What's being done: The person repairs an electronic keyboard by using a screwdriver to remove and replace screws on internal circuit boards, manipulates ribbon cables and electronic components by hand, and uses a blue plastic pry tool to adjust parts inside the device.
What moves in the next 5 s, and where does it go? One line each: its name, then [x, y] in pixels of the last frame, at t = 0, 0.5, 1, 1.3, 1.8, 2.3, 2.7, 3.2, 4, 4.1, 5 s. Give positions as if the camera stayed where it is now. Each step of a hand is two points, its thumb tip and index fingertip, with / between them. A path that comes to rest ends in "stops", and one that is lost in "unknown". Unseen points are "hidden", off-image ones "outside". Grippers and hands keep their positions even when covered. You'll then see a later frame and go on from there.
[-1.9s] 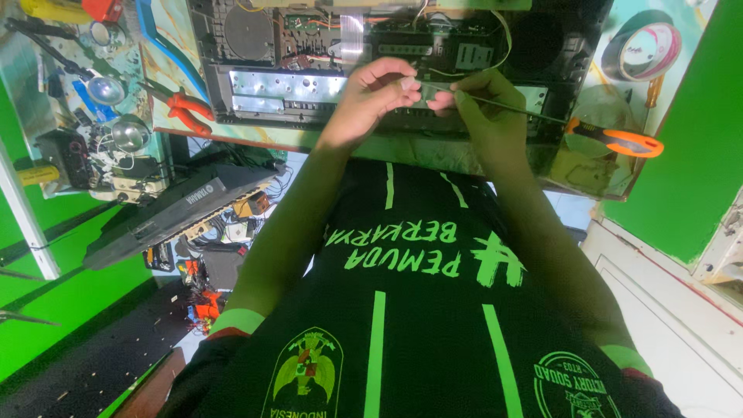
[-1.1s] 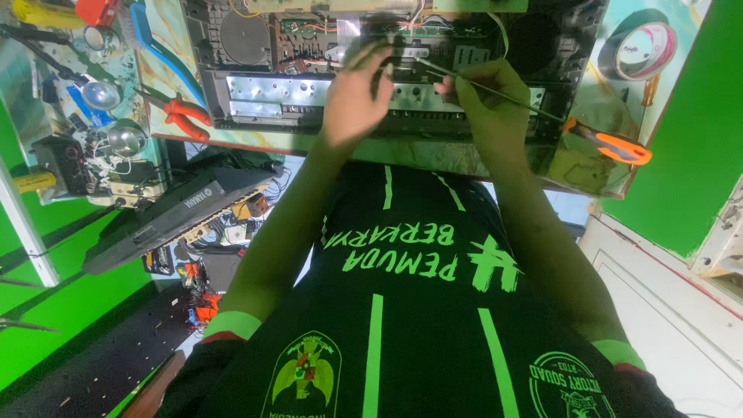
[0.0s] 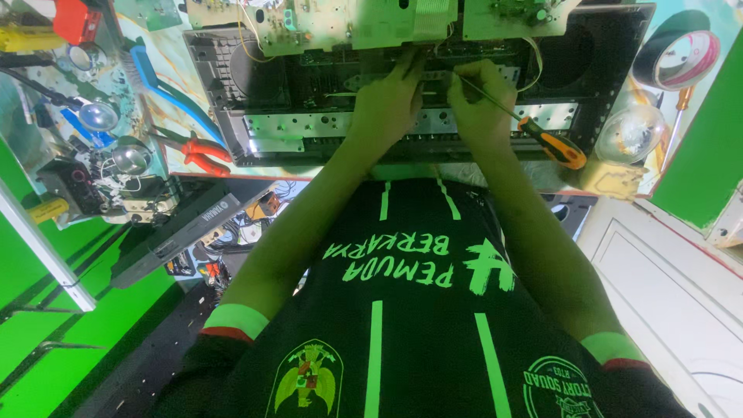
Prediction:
orange and black screwdriver: [524, 122] [519, 122] [518, 122] [512, 118] [520, 108] [488, 130] [512, 75] [461, 113] [451, 71] [456, 70] [458, 47]
left hand: [417, 90]/[420, 50] [418, 90]/[426, 48] [415, 90]/[422, 50] [413, 91]/[420, 52] [413, 92]/[420, 49] [414, 93]/[423, 49] [409, 89]/[417, 56] [447, 122]/[457, 80] [439, 66]/[443, 52] stops
right hand: [453, 78]/[459, 75] [453, 77]/[459, 70] [452, 75]/[459, 68] [450, 73]/[454, 68] [450, 66]/[456, 70] [444, 80]/[445, 71] [447, 61]/[452, 56] [441, 97]/[437, 79] [471, 93]/[455, 61] [469, 95]/[459, 62] [461, 80]/[468, 52]

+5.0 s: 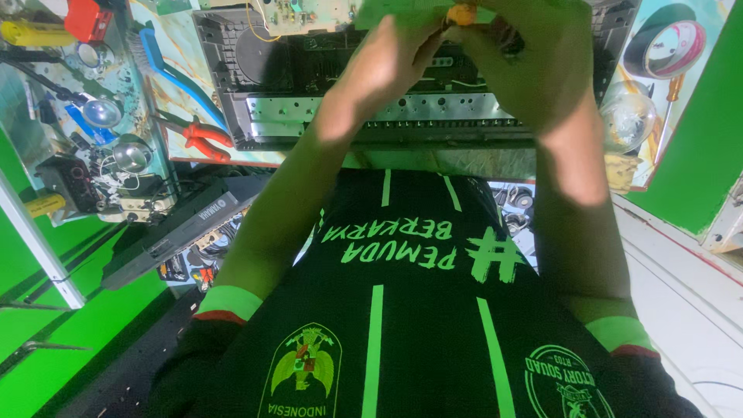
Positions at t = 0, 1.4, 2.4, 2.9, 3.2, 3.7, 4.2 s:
orange and black screwdriver: [461, 15] [462, 25] [454, 29] [450, 44] [460, 49] [446, 59] [458, 51]
left hand: [437, 39]/[445, 24] [439, 42]/[447, 28] [441, 50]/[453, 22] [443, 51]/[455, 30] [450, 61]/[456, 29] [443, 69]/[445, 21] [447, 67]/[452, 22]

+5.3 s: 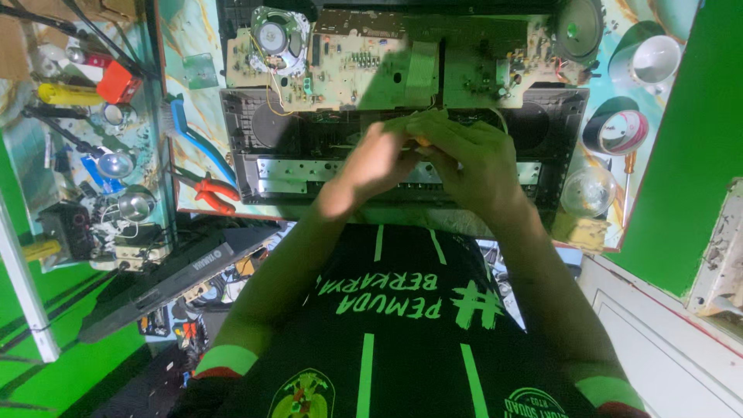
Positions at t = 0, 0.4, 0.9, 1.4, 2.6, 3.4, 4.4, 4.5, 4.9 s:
orange and black screwdriver: [423, 140] [429, 138] [441, 131] [443, 123] [435, 108] [375, 133] [403, 94] [429, 106] [482, 147]
left hand: [420, 149]/[430, 134] [421, 140]/[427, 124] [428, 142]/[433, 113] [437, 131]/[441, 115] [436, 118]/[437, 101] [370, 127]/[381, 122] [414, 114]/[422, 130] [437, 131]/[440, 141] [478, 175]/[483, 166]
right hand: [426, 149]/[418, 127] [428, 149]/[423, 121] [433, 140]/[439, 113] [456, 133]/[448, 109] [448, 139]/[460, 103] [443, 176]/[443, 158] [471, 200]/[473, 189] [486, 198]/[488, 184] [520, 188]/[522, 184]

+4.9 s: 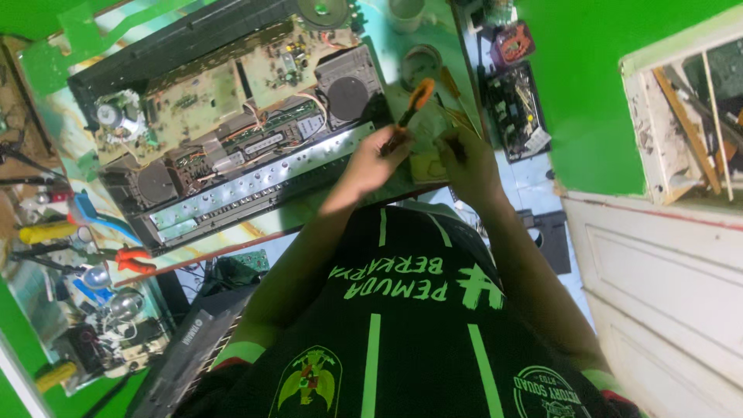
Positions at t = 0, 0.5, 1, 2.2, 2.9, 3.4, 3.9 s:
orange and black screwdriver: [402, 123] [407, 135] [398, 138] [359, 157] [324, 170] [340, 175] [383, 197]
left hand: [408, 149]/[411, 139] [407, 143]/[409, 144] [399, 145]/[402, 147] [344, 163]/[357, 160] [313, 169]/[329, 166] [319, 169]/[318, 163] [316, 180]/[313, 172]
right hand: [441, 145]/[443, 140] [418, 143]/[423, 139] [413, 141]/[417, 137] [357, 162]/[357, 150] [331, 173]/[322, 163] [333, 185]/[334, 179] [338, 198]/[339, 196]

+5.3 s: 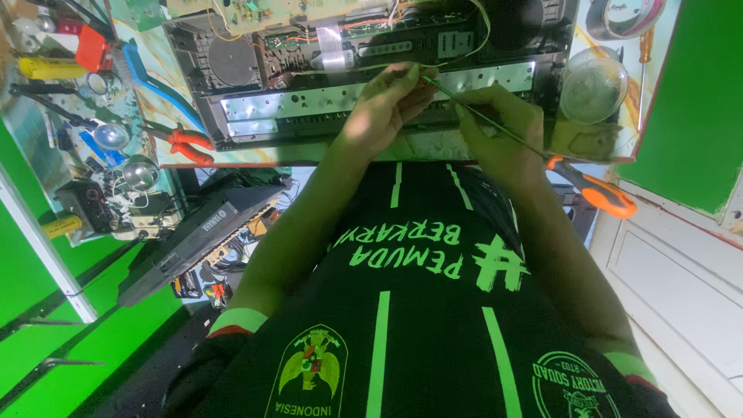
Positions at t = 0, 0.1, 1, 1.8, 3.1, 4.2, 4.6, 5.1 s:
orange and black screwdriver: [553, 163] [550, 160] [549, 172] [555, 172] [554, 187] [562, 181] [560, 175] [571, 186]
small screw: [421, 75] [421, 70] [415, 56] [423, 62] hidden hidden hidden hidden
left hand: [411, 73]/[425, 70] [406, 71]/[421, 67] [404, 62]/[430, 45] [412, 60]/[438, 55] [417, 60]/[421, 58] [430, 58]/[443, 51] [426, 38]/[438, 32] [427, 37]/[444, 26]
right hand: [460, 110]/[462, 99] [458, 105]/[461, 95] [453, 100]/[458, 84] [458, 94]/[465, 83] [472, 113]/[477, 90] [484, 94]/[490, 75] [475, 93]/[481, 71] [480, 92]/[490, 73]

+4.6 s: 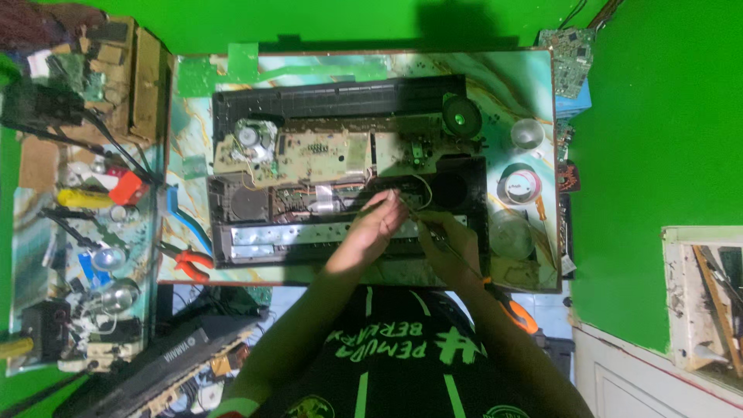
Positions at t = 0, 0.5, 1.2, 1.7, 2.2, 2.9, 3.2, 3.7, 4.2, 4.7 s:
orange and black screwdriver: [486, 282] [493, 288] [501, 277] [531, 247] [528, 264] [527, 263] [525, 264] [485, 248] [451, 231] [447, 231]
left hand: [389, 193]/[397, 190] [390, 192]/[400, 187] [392, 199]/[400, 192] [400, 211]/[405, 206] [401, 213]/[407, 207] [393, 207]/[403, 199] [369, 188]/[386, 186] [372, 212]/[373, 203] [372, 219]/[375, 200] [374, 218]/[374, 197]
right hand: [422, 226]/[424, 213] [424, 225]/[429, 214] [428, 221]/[428, 214] [434, 217]/[433, 214] [426, 220]/[426, 215] [425, 220]/[425, 213] [428, 216]/[428, 211] [414, 211]/[417, 206] [395, 204]/[398, 199] [394, 204]/[396, 199]

